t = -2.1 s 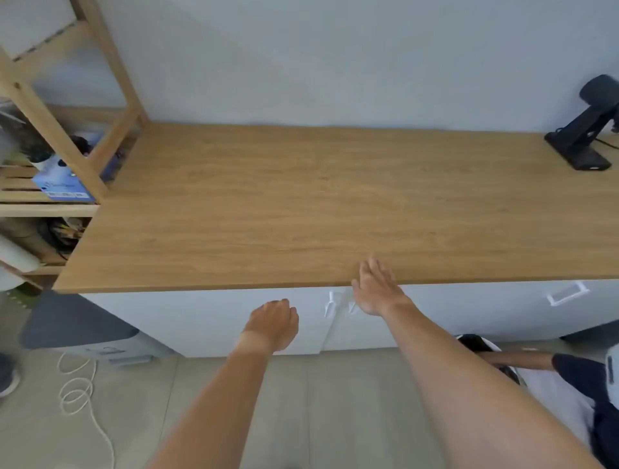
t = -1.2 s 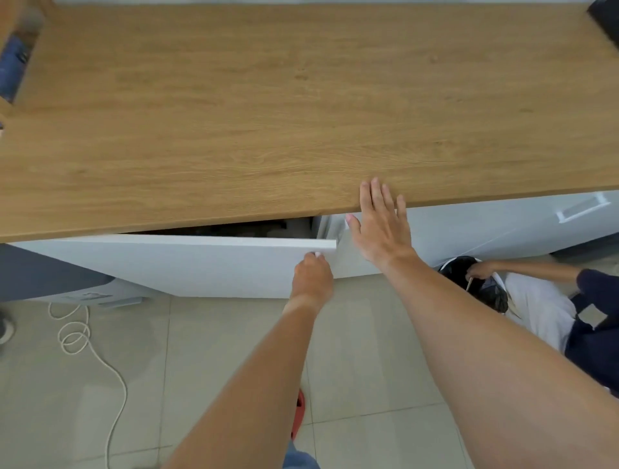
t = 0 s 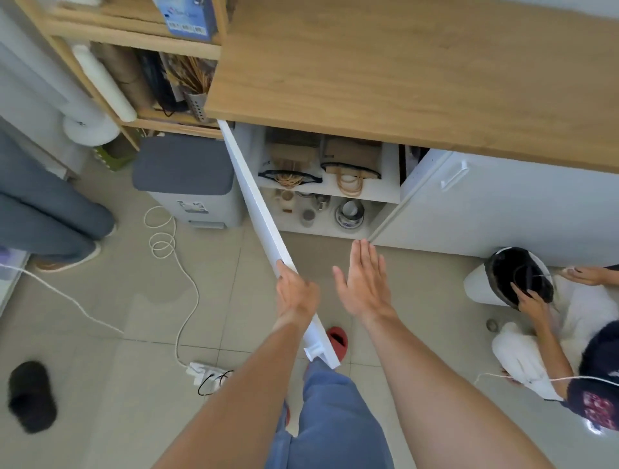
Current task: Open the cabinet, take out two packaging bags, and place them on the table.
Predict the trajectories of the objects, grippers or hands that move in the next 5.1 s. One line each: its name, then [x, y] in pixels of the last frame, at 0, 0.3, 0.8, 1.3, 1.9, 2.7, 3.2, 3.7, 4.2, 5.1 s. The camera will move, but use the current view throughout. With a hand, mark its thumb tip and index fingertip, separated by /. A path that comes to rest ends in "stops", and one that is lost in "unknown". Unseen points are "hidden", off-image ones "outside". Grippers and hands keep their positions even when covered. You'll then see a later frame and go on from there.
white cabinet door: [271, 242] [244, 245] [205, 254] [198, 218] stops
striped translucent zip bag: [291, 162] [291, 162] [291, 162] [291, 162] [291, 162] [295, 161] [288, 194] [282, 168] [318, 68] [314, 53]
stack of small brown paper bags: [290, 168] [290, 168] [290, 168] [290, 168] [290, 168] [294, 164] [288, 201] [286, 179] [317, 77] [317, 57]
left hand: [303, 286]/[291, 269] [241, 300]/[238, 293] [154, 298]/[147, 305] [184, 276]/[158, 248] [265, 185]/[253, 174] [278, 164]/[272, 166] [267, 200]/[266, 202] [254, 190]/[250, 194] [290, 73]/[285, 76] [285, 63]/[267, 78]
right hand: [339, 265]/[360, 240] [312, 272]/[333, 244] [275, 271]/[294, 241] [274, 255]/[294, 226] [300, 187]/[316, 174] [293, 168]/[313, 164] [294, 205]/[312, 200] [301, 198]/[324, 177] [329, 82]/[350, 77] [343, 80]/[370, 79]

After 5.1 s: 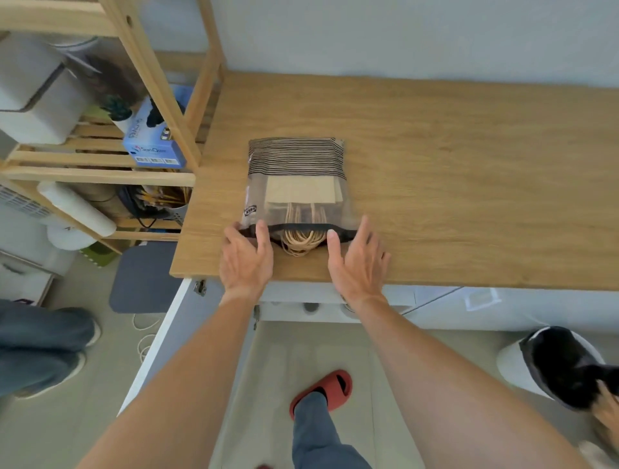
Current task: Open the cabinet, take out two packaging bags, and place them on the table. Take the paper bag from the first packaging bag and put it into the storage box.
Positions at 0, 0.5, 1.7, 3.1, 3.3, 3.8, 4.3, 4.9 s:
striped translucent zip bag: [353, 267] [353, 267] [350, 313] [439, 181] [433, 174] [425, 187] stops
stack of large brown paper bags: [351, 272] [351, 272] [348, 326] [437, 198] [431, 189] [425, 201] stops
left hand: [261, 222]/[242, 229] [300, 327]/[293, 323] [319, 320]/[311, 309] [413, 190]/[382, 173] [412, 184]/[390, 164] [362, 221]/[364, 218] [308, 260]/[290, 239] [299, 251]/[293, 245]
right hand: [334, 232]/[367, 218] [361, 338]/[382, 324] [363, 333]/[383, 330] [470, 200]/[491, 194] [464, 190]/[478, 189] [393, 233]/[403, 222] [337, 264]/[335, 237] [335, 248]/[341, 207]

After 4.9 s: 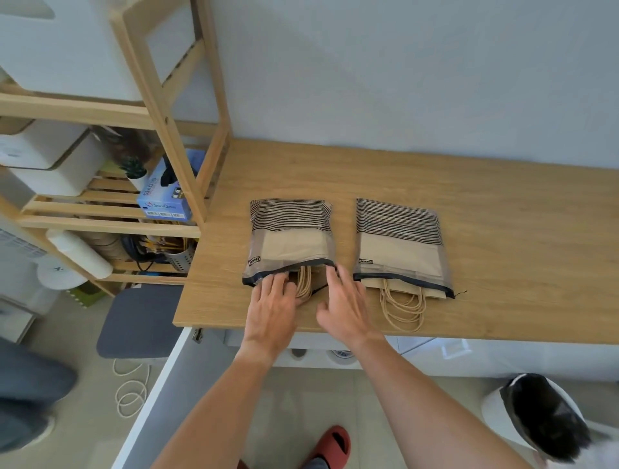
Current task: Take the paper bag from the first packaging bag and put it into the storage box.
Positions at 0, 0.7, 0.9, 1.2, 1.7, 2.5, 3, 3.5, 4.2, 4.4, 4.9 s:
striped translucent zip bag: [291, 241] [288, 245] [288, 246] [289, 245] [286, 248] [283, 250] [294, 235] [292, 202] stops
stack of small brown paper bags: [295, 251] [289, 275] [289, 276] [289, 273] [285, 288] [287, 293] [316, 291] [308, 245] [285, 273] [300, 281] [307, 286]
left hand: [292, 304]/[287, 298] [307, 335]/[292, 335] [301, 328]/[294, 324] [310, 320]/[292, 324] [297, 337]/[287, 347] [224, 292]/[238, 294] [309, 282]/[301, 284] [273, 222]/[296, 232] [277, 256]/[273, 241] [298, 265]/[295, 250] [308, 255]/[320, 257]
right hand: [324, 302]/[330, 265] [323, 305]/[315, 271] [329, 297]/[319, 274] [332, 299]/[319, 271] [313, 312]/[308, 289] [306, 325]/[289, 294] [331, 323]/[323, 293] [316, 270]/[316, 248] [304, 333]/[290, 277] [328, 295]/[319, 270] [315, 239]/[304, 252]

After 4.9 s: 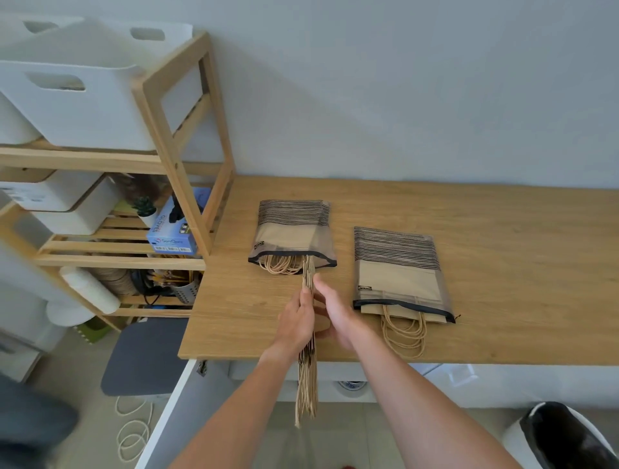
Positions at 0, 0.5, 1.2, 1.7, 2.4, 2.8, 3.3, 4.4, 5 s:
stack of small brown paper bags: [309, 314] [316, 316] [310, 322] [310, 320] [315, 319] [316, 317] [324, 318] [314, 295] [306, 298]
left hand: [307, 284]/[319, 285] [309, 297]/[323, 301] [319, 319]/[298, 297] [295, 315]/[298, 283] [299, 315]/[306, 284] [338, 321]/[307, 286] [310, 299]/[316, 299] [288, 291]/[283, 289] [301, 288]/[273, 256]
right hand: [313, 268]/[304, 281] [308, 283]/[307, 289] [314, 284]/[319, 290] [316, 285]/[321, 294] [327, 275]/[325, 297] [342, 275]/[338, 302] [348, 273]/[318, 303] [360, 257]/[331, 264] [354, 263]/[333, 260]

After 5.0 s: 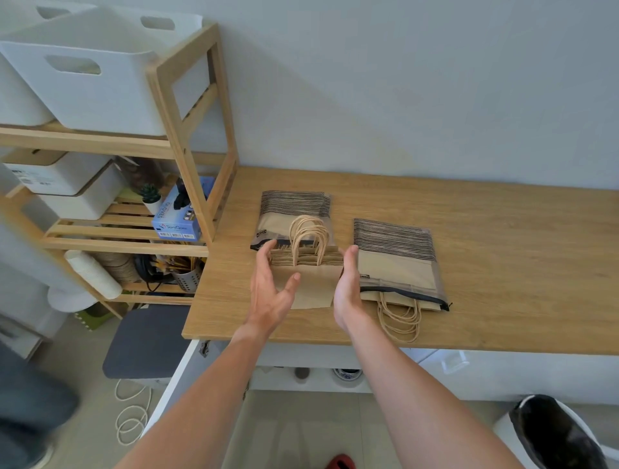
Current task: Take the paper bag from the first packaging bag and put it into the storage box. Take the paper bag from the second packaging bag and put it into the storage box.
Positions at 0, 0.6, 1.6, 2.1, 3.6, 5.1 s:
stack of small brown paper bags: [308, 279] [308, 298] [305, 175] outside outside outside
left hand: [303, 269]/[277, 239] [291, 281]/[285, 258] [288, 181]/[283, 167] outside outside outside
right hand: [354, 247]/[334, 246] [310, 251]/[316, 245] [311, 183]/[305, 171] outside [21, 81]/[20, 73] outside

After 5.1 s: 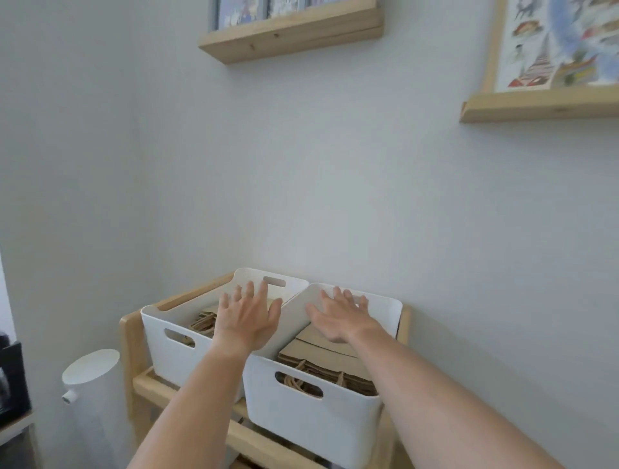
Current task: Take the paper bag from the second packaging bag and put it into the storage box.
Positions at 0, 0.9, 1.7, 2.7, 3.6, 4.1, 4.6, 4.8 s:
left hand: [276, 298]/[263, 282] outside unknown
right hand: [309, 303]/[323, 289] outside unknown

